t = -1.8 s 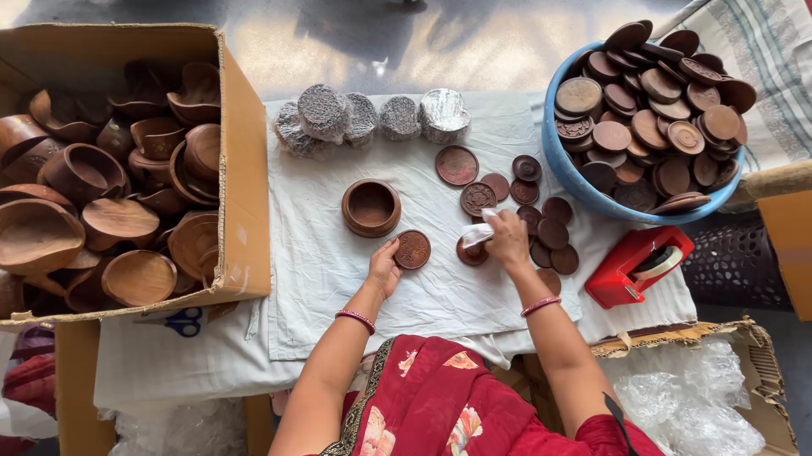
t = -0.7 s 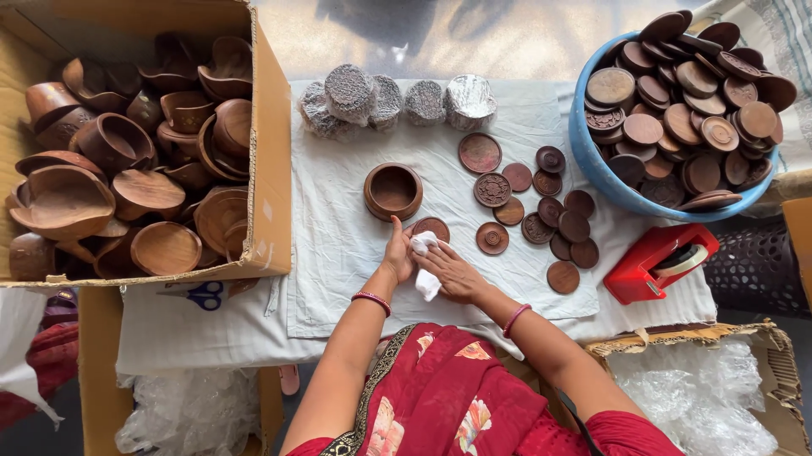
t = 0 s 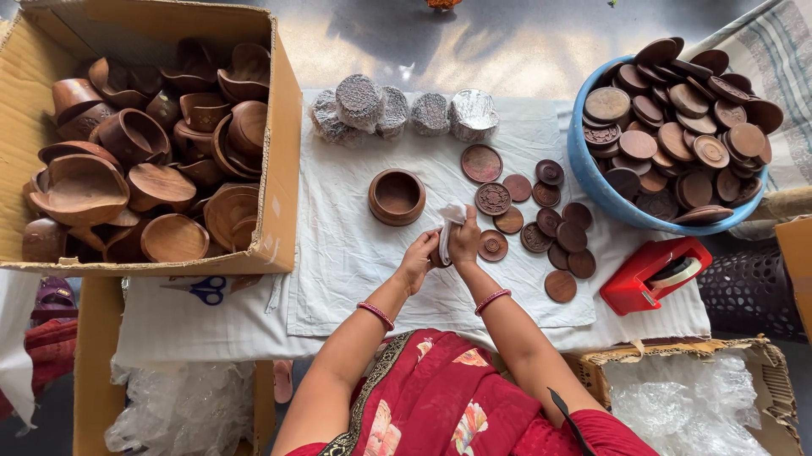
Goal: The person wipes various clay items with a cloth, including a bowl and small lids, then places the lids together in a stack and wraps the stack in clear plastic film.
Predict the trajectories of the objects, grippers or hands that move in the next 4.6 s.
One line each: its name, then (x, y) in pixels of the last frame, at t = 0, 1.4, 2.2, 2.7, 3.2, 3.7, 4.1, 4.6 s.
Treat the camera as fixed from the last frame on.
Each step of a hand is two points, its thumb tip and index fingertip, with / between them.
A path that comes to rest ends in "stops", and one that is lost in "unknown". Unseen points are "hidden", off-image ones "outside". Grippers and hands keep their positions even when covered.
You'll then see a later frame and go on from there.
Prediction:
white wiping cloth: (449, 228) (424, 226) (429, 246) (412, 245) (433, 237) (427, 239) (439, 240) (438, 240)
reddish-brown round lid: (439, 250) hidden hidden hidden hidden hidden (432, 236) (435, 234)
left hand: (431, 231)/(443, 230) (405, 210)/(440, 209) (414, 212)/(429, 221) (406, 223)/(430, 225) (426, 220)/(446, 221) (420, 220)/(439, 224) stops
right hand: (454, 214)/(459, 204) (417, 235)/(422, 206) (429, 244)/(433, 224) (413, 260)/(409, 228) (432, 251)/(435, 215) (429, 251)/(426, 224) (443, 249)/(442, 218) (441, 247)/(440, 217)

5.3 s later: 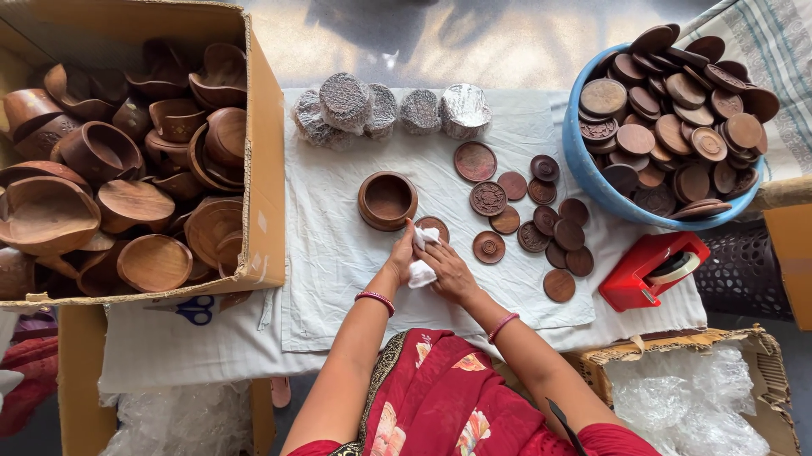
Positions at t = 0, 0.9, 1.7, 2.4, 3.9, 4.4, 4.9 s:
white wiping cloth: (422, 260) (426, 238) (485, 203) (438, 248) (424, 243) (427, 251) (428, 254)
reddish-brown round lid: (431, 234) hidden (395, 198) (386, 203) stops
dark carved round lid: (488, 199) (488, 199) (491, 196) (439, 236) hidden hidden hidden
left hand: (407, 220)/(431, 230) (409, 223)/(429, 228) (388, 193)/(382, 176) (426, 221)/(446, 232) (410, 222)/(427, 226) stops
right hand: (427, 271)/(416, 245) (432, 247)/(426, 219) (475, 214)/(490, 184) (438, 260)/(445, 220) (425, 256)/(420, 222) (440, 251)/(422, 226) (438, 254)/(425, 233)

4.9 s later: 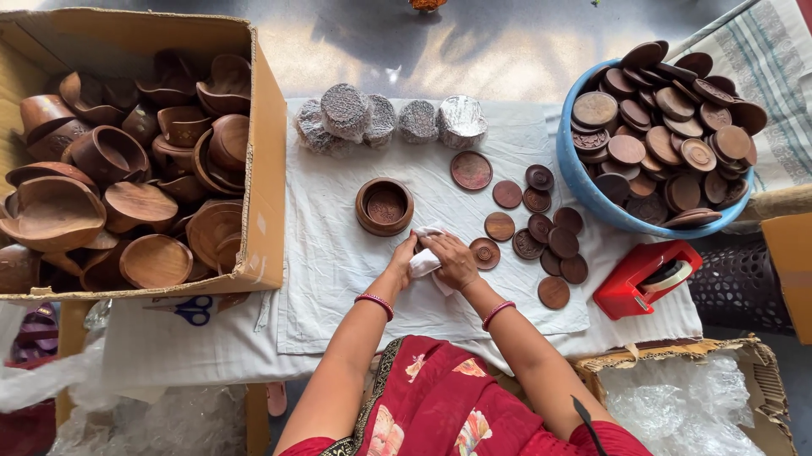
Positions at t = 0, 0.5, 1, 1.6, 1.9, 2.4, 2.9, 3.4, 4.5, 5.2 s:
white wiping cloth: (425, 260) (441, 269) (443, 266) (428, 261) (447, 276) (447, 272) (427, 231) (427, 229) (423, 236) (427, 230)
dark carved round lid: hidden (433, 248) (432, 248) (425, 251) (430, 248) (431, 249) (426, 212) (416, 213) (418, 219) (419, 212)
left hand: (413, 231)/(429, 234) (420, 234)/(434, 236) (418, 233)/(434, 236) (415, 231)/(429, 232) (413, 230)/(428, 231) (417, 232)/(431, 234) (407, 197)/(424, 197) (422, 205)/(419, 206) stops
right hand: (435, 259)/(423, 238) (447, 271)/(439, 247) (452, 273)/(441, 243) (435, 265)/(427, 235) (449, 283)/(435, 257) (450, 276)/(439, 248) (445, 214)/(430, 214) (435, 212)/(434, 205) (432, 220)/(430, 212) (436, 213)/(434, 204)

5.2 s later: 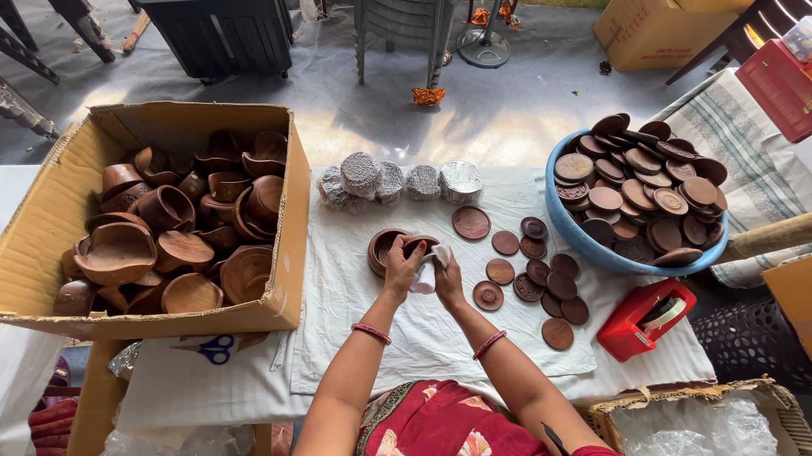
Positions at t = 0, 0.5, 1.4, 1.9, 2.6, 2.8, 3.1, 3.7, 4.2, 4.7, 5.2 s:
white wiping cloth: (430, 267) (428, 268) (427, 273) (425, 271) (431, 263) (422, 253) (415, 256) (427, 242) (412, 261) (399, 273) (410, 268)
dark carved round lid: (421, 247) (414, 258) (420, 251) (412, 257) (412, 264) (414, 265) (416, 267) (420, 271) hidden hidden hidden
left hand: (423, 242)/(420, 244) (422, 256)/(418, 247) (421, 245)/(419, 243) (421, 256)/(415, 250) (409, 245)/(400, 254) (415, 243)/(420, 244) (392, 238)/(425, 233) (407, 246)/(435, 246) (403, 249)/(427, 246) stops
right hand: (438, 252)/(436, 244) (432, 263)/(430, 248) (432, 259)/(434, 247) (429, 265)/(427, 251) (431, 267)/(433, 252) (421, 250)/(434, 233) (405, 263)/(409, 233) (435, 241)/(446, 231) (428, 265)/(424, 246) (409, 269)/(404, 253) (418, 267)/(418, 246)

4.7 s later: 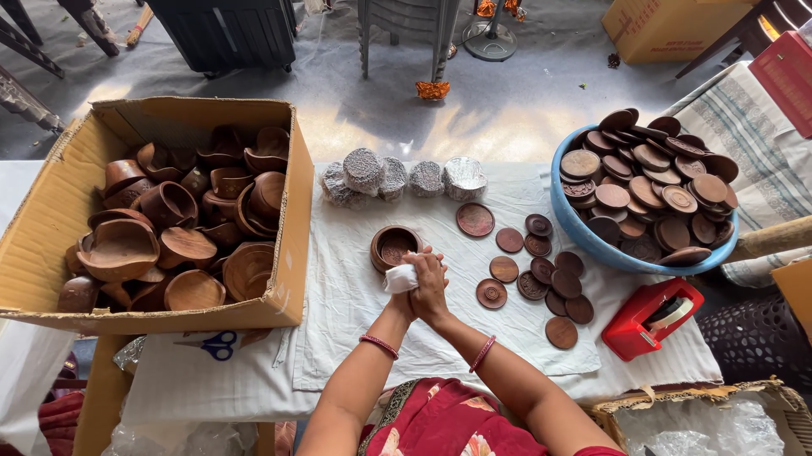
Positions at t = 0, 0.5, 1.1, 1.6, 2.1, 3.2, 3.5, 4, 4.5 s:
white wiping cloth: (402, 277) (414, 272) (446, 250) (456, 257) (473, 245) (455, 264) (440, 283) (623, 195) (595, 154)
dark carved round lid: hidden hidden (432, 281) (440, 283) (446, 282) (445, 271) (399, 245) hidden hidden
left hand: (409, 255)/(429, 250) (412, 256)/(433, 253) (423, 261)/(439, 256) (428, 258)/(451, 257) (441, 265)/(454, 263) (466, 280)/(450, 235) (428, 246)/(408, 219) (425, 252)/(405, 223) (426, 254)/(410, 223)
right hand: (412, 273)/(408, 257) (422, 271)/(422, 250) (439, 253)/(447, 236) (451, 255)/(456, 247) (471, 243)/(464, 244) (454, 253)/(429, 249) (450, 269)/(439, 267) (629, 195)/(626, 179) (567, 183)/(564, 156)

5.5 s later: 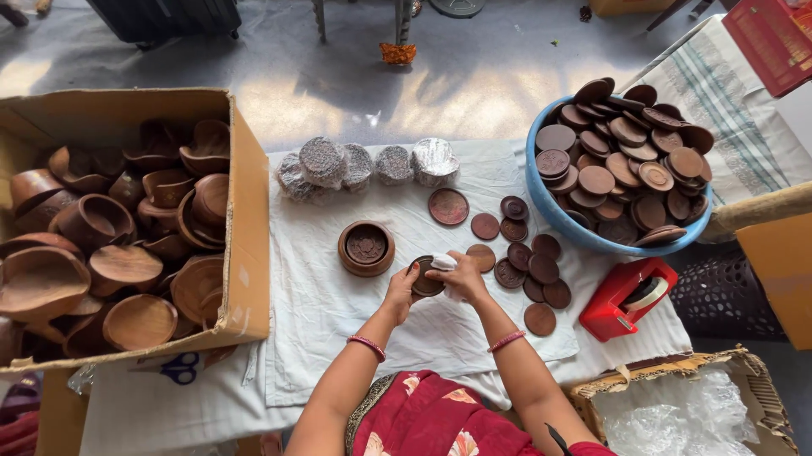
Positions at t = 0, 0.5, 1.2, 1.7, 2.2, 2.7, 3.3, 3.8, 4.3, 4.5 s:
white wiping cloth: (445, 267) (432, 290) (422, 272) (424, 273) (428, 278) (427, 280) (412, 272) (412, 264) (411, 245) (414, 239)
pale tan round lid: (425, 276) (420, 275) (417, 278) (418, 279) (420, 276) (419, 275) hidden hidden (400, 237) hidden
left hand: (417, 262)/(429, 266) (401, 263)/(419, 266) (403, 265)/(418, 265) (405, 266)/(420, 267) (406, 265)/(419, 266) (398, 263)/(418, 267) (394, 262)/(417, 269) (396, 252)/(420, 253) (358, 229)/(403, 224) (369, 235)/(412, 226)
right hand: (428, 273)/(439, 266) (437, 313)/(420, 288) (414, 285)/(418, 251) (422, 287)/(422, 255) (423, 295)/(423, 259) (425, 295)/(422, 261) (405, 289)/(407, 256) (405, 286)/(403, 249) (408, 290)/(394, 245) (400, 269)/(405, 228)

